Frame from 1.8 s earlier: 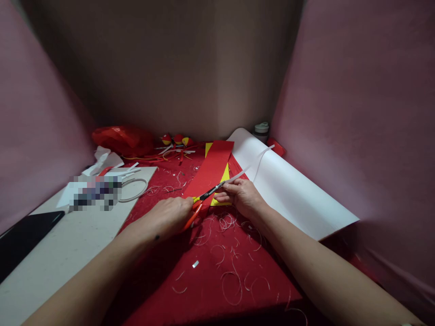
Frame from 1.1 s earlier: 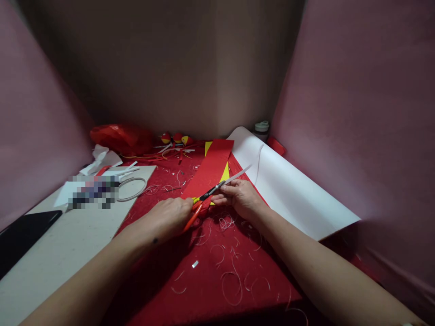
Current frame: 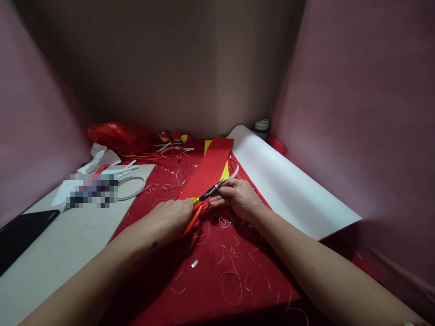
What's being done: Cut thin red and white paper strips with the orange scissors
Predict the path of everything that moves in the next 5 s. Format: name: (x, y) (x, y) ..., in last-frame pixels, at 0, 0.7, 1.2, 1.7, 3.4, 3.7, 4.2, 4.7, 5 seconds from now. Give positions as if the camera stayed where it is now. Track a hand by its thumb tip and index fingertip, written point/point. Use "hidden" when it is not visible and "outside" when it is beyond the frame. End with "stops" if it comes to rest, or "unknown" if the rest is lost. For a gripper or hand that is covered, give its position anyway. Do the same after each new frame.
orange-handled scissors: (201, 200) (186, 172) (195, 176) (185, 175) (197, 197) stops
thin red and white paper strip: (230, 179) (220, 184) (221, 183) (228, 175) (243, 175) (233, 178) (232, 180) stops
left hand: (199, 218)/(191, 216) (198, 190)/(194, 188) (198, 205)/(197, 202) (190, 199)/(189, 194) (193, 208)/(186, 213) (193, 216)/(185, 212) (194, 217)/(187, 212) (192, 214)/(186, 212) (190, 217)/(185, 211)
right hand: (217, 190)/(216, 188) (221, 184)/(221, 184) (226, 179)/(225, 178) (238, 169)/(234, 170) (221, 183)/(220, 185) (220, 186)/(217, 187) (218, 190)/(215, 190) stops

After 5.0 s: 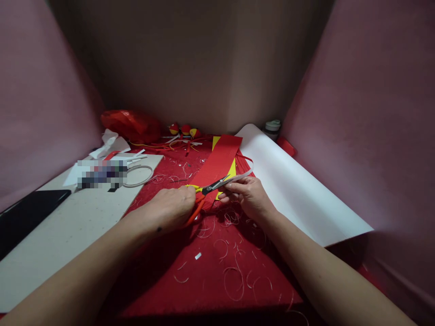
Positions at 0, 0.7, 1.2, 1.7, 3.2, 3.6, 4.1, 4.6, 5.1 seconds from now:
orange-handled scissors: (203, 194) (203, 194) (204, 194) (206, 195) (192, 164) (203, 172) (197, 169) (198, 173) (207, 189)
thin red and white paper strip: (240, 177) (239, 177) (239, 178) (238, 177) (231, 178) (231, 176) (235, 173) (238, 172) (238, 174)
left hand: (196, 210)/(191, 204) (197, 206)/(192, 205) (198, 206)/(191, 206) (201, 209)/(193, 211) (196, 179)/(192, 180) (205, 195)/(203, 193) (201, 192)/(197, 193) (196, 183)/(190, 185) (201, 203)/(193, 199)
right hand: (227, 186)/(223, 185) (226, 186)/(224, 185) (227, 186)/(225, 185) (228, 186)/(227, 185) (233, 178)/(235, 178) (233, 179)/(235, 176) (244, 169)/(242, 170) (236, 173)/(237, 173) (233, 177)/(233, 176)

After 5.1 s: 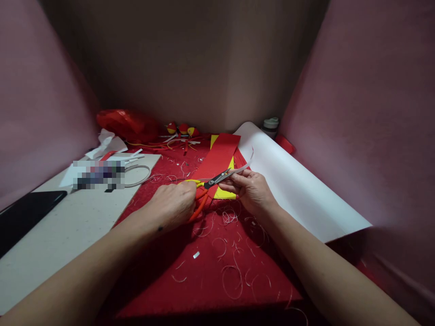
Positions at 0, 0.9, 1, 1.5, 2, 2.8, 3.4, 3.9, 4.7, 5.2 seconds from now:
orange-handled scissors: (205, 187) (205, 189) (205, 189) (202, 180) (192, 168) (201, 172) (200, 188) stops
left hand: (199, 202)/(191, 198) (202, 208)/(194, 198) (202, 207)/(194, 197) (197, 193)/(195, 196) (196, 187)/(194, 184) (205, 193)/(204, 194) (193, 198)/(187, 204) (194, 202)/(188, 203) stops
right hand: (230, 175)/(231, 174) (230, 177)/(230, 177) (230, 177)/(230, 177) (231, 174)/(231, 175) (238, 172)/(236, 172) (217, 185)/(216, 187) (228, 176)/(226, 180) stops

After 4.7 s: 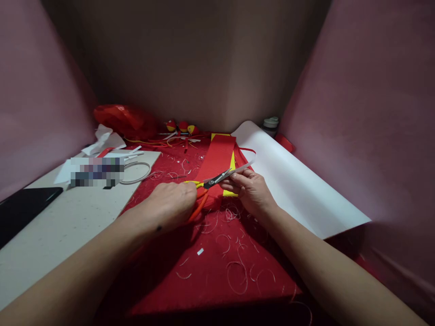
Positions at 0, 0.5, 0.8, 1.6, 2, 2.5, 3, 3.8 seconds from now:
orange-handled scissors: (205, 187) (204, 188) (204, 189) (207, 190) (205, 190) (205, 191) (206, 191) (196, 161)
left hand: (195, 201)/(189, 201) (198, 201)/(190, 200) (197, 205)/(190, 201) (199, 204)/(197, 205) (196, 205)/(193, 207) (201, 208)/(194, 208) (198, 205)/(195, 207) (208, 186)/(203, 190)

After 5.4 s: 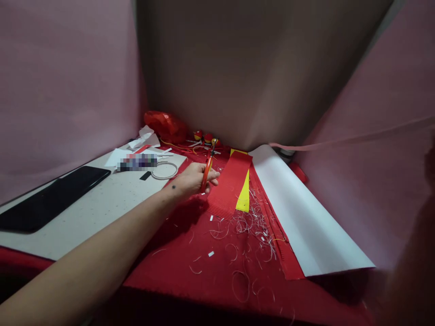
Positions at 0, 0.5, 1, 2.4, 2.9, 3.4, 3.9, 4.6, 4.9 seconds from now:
orange-handled scissors: (209, 167) (197, 157) (230, 188) (228, 199) (228, 199) (227, 179) (225, 178) (228, 193) (229, 197)
thin red and white paper strip: hidden (212, 203) (251, 187) (252, 188) (252, 189) (251, 189) (249, 189) (235, 190) (221, 189)
left hand: (220, 174)/(216, 180) (210, 171)/(205, 169) (225, 202)/(220, 204) (224, 218)/(218, 211) (220, 217)/(222, 210) (227, 195)/(226, 192) (227, 197)/(223, 195) (222, 206)/(216, 204) (225, 214)/(217, 205)

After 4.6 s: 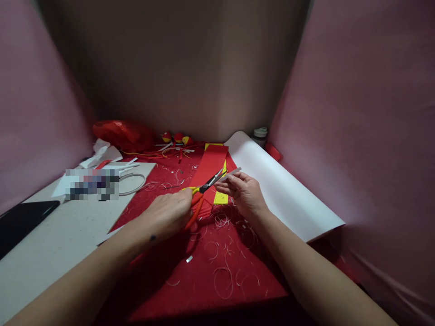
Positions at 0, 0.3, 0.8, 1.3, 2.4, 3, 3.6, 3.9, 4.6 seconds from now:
orange-handled scissors: (200, 192) (203, 195) (204, 196) (204, 197) (191, 176) (184, 172) (182, 172) (174, 166) (159, 163)
thin red and white paper strip: (203, 187) (186, 191) (184, 192) (183, 192) (204, 187) (211, 182) (214, 180) (218, 175) (221, 170)
left hand: (195, 208)/(190, 207) (200, 215)/(192, 207) (201, 216)/(195, 207) (199, 214)/(195, 212) (199, 195)/(197, 190) (190, 192)/(189, 187) (188, 192)/(188, 187) (184, 189)/(181, 183) (174, 183)/(171, 176)
right hand: (228, 176)/(231, 180) (225, 180)/(225, 181) (223, 181)/(223, 183) (223, 181)/(222, 182) (234, 175)/(233, 177) (238, 172)/(239, 172) (237, 174)/(240, 174) (250, 167)/(254, 167) (261, 164)/(263, 163)

